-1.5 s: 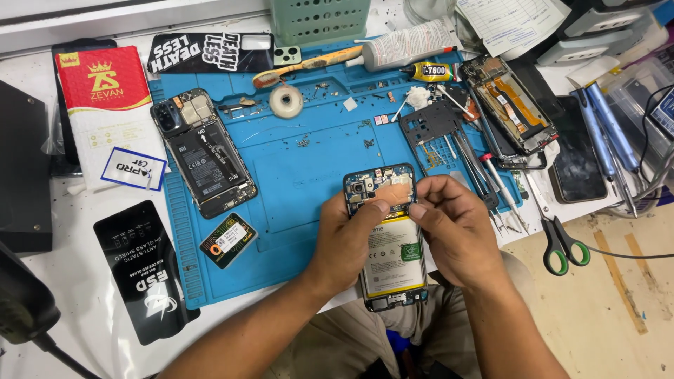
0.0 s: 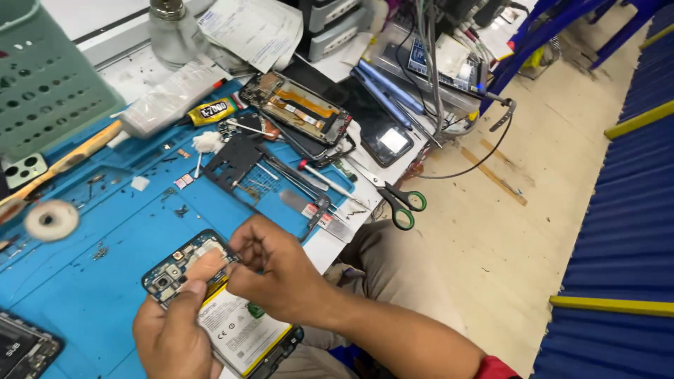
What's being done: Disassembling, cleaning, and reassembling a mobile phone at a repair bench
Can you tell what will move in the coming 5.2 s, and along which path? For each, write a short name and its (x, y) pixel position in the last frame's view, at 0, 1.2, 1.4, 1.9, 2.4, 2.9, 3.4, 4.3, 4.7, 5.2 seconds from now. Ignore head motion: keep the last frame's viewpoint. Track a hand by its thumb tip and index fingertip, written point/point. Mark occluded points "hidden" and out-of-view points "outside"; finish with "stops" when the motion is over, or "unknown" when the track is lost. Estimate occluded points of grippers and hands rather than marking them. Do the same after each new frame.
opened phone with white and yellow battery: (223, 308) (189, 288) (185, 286) (168, 291) (183, 289) (191, 285) (197, 283) (195, 287) (174, 303) (171, 307)
black plastic phone midframe: (268, 187) (268, 187) (268, 187) (268, 187) (261, 179) (222, 237) (229, 245) (206, 254) (171, 263) (169, 275)
left hand: (196, 286)/(205, 261) (148, 274)/(182, 253) (162, 287)/(201, 232) (84, 290)/(175, 235) (106, 287)/(187, 237) (130, 277)/(209, 244) (139, 275)/(216, 242) (143, 278)/(201, 239) (122, 288)/(189, 250) (116, 289)/(187, 250)
right hand: (226, 270)/(232, 254) (211, 356)/(221, 247) (205, 357)/(218, 244) (259, 231)/(275, 174) (268, 217)/(276, 174) (259, 238)/(211, 239) (255, 262)/(228, 221) (225, 277)/(202, 239) (191, 299)/(172, 255) (186, 310)/(170, 265)

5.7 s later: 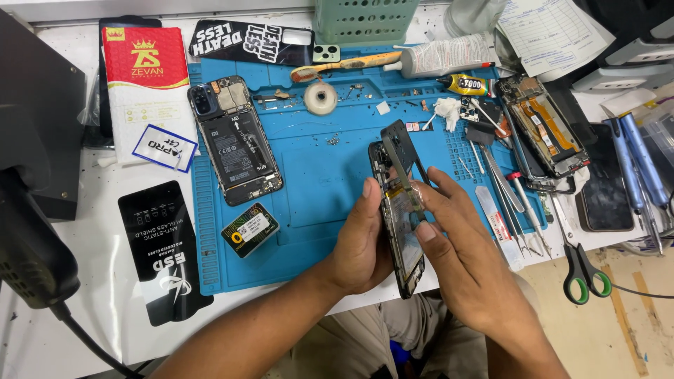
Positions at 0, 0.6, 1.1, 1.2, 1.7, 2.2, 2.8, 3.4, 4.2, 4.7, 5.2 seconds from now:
opened phone with white and yellow battery: (397, 219) (398, 222) (399, 222) (399, 221) (399, 223) (394, 213) (397, 214) (375, 186) (368, 179) (381, 190) (377, 187)
black plastic phone midframe: (414, 195) (411, 194) (404, 201) (405, 200) (409, 204) (401, 205) (405, 210) (375, 184) (368, 179) (381, 190) (377, 187)
left hand: (372, 179)/(429, 179) (375, 182)/(429, 182) (378, 183)/(432, 186) (379, 183)/(436, 186) (379, 191)/(433, 185) (357, 184)/(414, 181) (389, 187)/(412, 181) (344, 156)/(396, 154) (321, 156)/(402, 151) (333, 154)/(416, 161) (326, 151)/(409, 160)
right hand: (426, 230)/(410, 184) (423, 229)/(404, 183) (420, 232)/(401, 189) (421, 231)/(402, 188) (413, 238)/(400, 192) (402, 238)/(423, 181) (392, 253)/(432, 196) (428, 261)/(446, 215) (384, 264)/(365, 272) (365, 281)/(344, 296) (372, 279)/(345, 288)

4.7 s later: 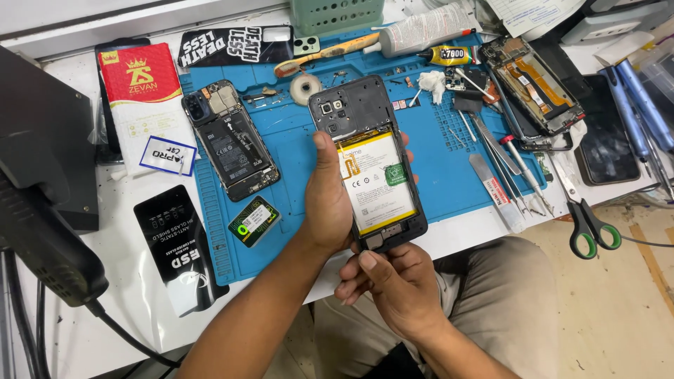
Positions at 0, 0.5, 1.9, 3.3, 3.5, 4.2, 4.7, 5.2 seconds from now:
opened phone with white and yellow battery: (369, 166) (364, 164) (388, 187) (414, 212) (413, 214) (414, 231) (418, 242) (418, 246)
black plastic phone midframe: (369, 166) (364, 164) (388, 187) (414, 212) (413, 214) (414, 231) (418, 242) (418, 246)
left hand: (316, 137)/(398, 134) (310, 136)/(392, 134) (346, 140)/(424, 158) (399, 162)/(441, 181) (399, 162)/(442, 184) (403, 186)/(445, 220) (413, 201)/(442, 237) (412, 200)/(429, 241)
right hand: (365, 254)/(348, 271) (372, 252)/(349, 265) (424, 243)/(401, 255) (464, 174)/(453, 194) (457, 183)/(455, 207) (478, 173)/(471, 198) (459, 158)/(434, 176) (440, 164)/(432, 188)

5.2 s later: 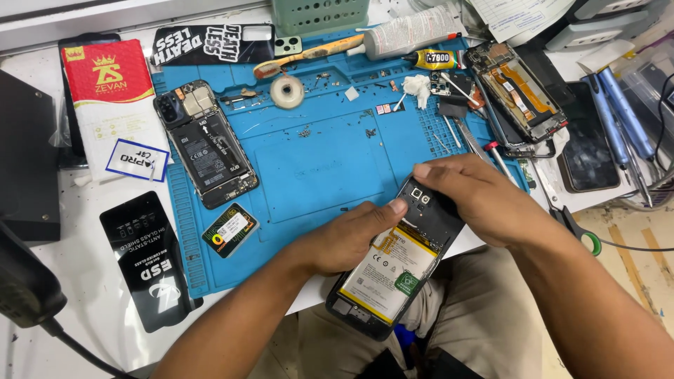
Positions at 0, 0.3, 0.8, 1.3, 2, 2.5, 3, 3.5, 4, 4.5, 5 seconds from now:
opened phone with white and yellow battery: (396, 256) (395, 256) (394, 257) (393, 258) (393, 259) (396, 260) (413, 218) (432, 194) (442, 205) (459, 200) (474, 198)
black plastic phone midframe: (396, 256) (395, 256) (394, 257) (393, 258) (393, 259) (396, 260) (413, 218) (432, 194) (442, 209) (459, 203) (474, 203)
left hand: (391, 208)/(408, 250) (392, 210)/(408, 250) (394, 212)/(411, 249) (395, 214)/(411, 253) (398, 213)/(411, 254) (400, 216)/(411, 257) (401, 211)/(402, 246) (399, 208)/(415, 196) (410, 230)/(422, 202) (413, 231)/(417, 192) (415, 228)/(428, 198)
right hand: (419, 171)/(411, 196) (422, 178)/(410, 193) (428, 200)/(402, 188) (426, 203)/(402, 193) (430, 205)/(404, 195) (431, 183)/(402, 194) (464, 149)/(451, 157) (489, 169)/(468, 161) (477, 203)/(486, 186) (511, 189)/(518, 173) (530, 193)/(537, 175)

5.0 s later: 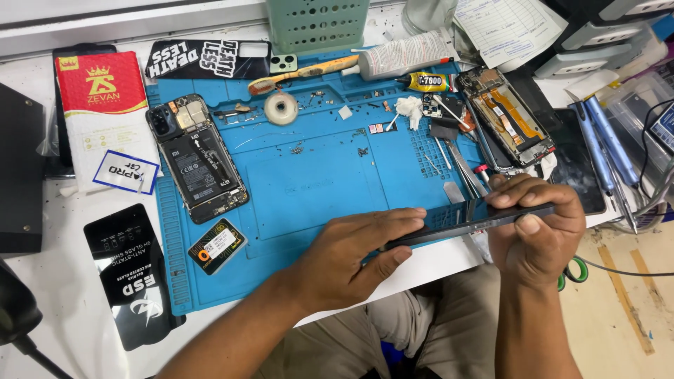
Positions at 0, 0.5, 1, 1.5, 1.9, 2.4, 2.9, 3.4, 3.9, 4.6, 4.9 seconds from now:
opened phone with white and yellow battery: (465, 224) (408, 251) (390, 280) (385, 287) (385, 286) (394, 279) (394, 280) (397, 283) (395, 279) (405, 276) (396, 242)
black plastic phone midframe: (465, 228) (408, 251) (390, 280) (385, 287) (385, 286) (394, 279) (394, 280) (397, 283) (395, 279) (405, 276) (396, 242)
left hand: (406, 254)/(420, 222) (407, 297)/(436, 247) (404, 295)/(417, 301) (403, 293)/(418, 309) (406, 294)/(407, 313) (412, 305)/(423, 279) (408, 308)/(412, 297) (409, 309)/(403, 304) (410, 301)/(407, 301) (404, 303)/(400, 307) (383, 283)/(434, 250)
right hand: (520, 220)/(528, 202) (442, 223)/(445, 200) (398, 254)/(399, 236) (396, 252)/(398, 238) (409, 244)/(403, 238) (408, 263)/(410, 258) (412, 258)/(410, 260) (421, 263)/(409, 264) (423, 249)/(400, 252) (456, 224)/(450, 229) (545, 224)/(548, 209)

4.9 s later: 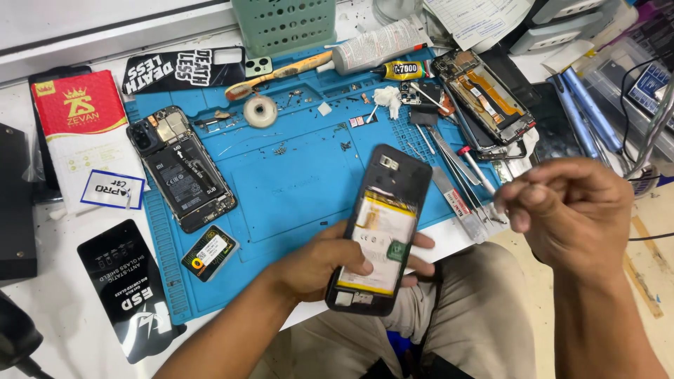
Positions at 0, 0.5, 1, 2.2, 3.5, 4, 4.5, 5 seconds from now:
opened phone with white and yellow battery: (379, 231) (360, 206) (369, 221) (370, 207) (370, 227) (368, 236) stops
black plastic phone midframe: (379, 231) (360, 206) (369, 221) (370, 207) (370, 227) (368, 236) stops
left hand: (368, 272)/(418, 235) (371, 239)/(389, 196) (389, 247)/(390, 218) (392, 222)/(386, 203) (390, 244)/(393, 219) (380, 248)/(389, 233) (371, 251)/(388, 232) (368, 247)/(385, 227)
right hand: (520, 198)/(521, 182) (452, 301)/(443, 291) (406, 249)/(416, 273) (405, 192)/(392, 181) (416, 219)/(409, 222) (426, 227)/(434, 226) (442, 226)/(428, 248) (424, 299)/(403, 270)

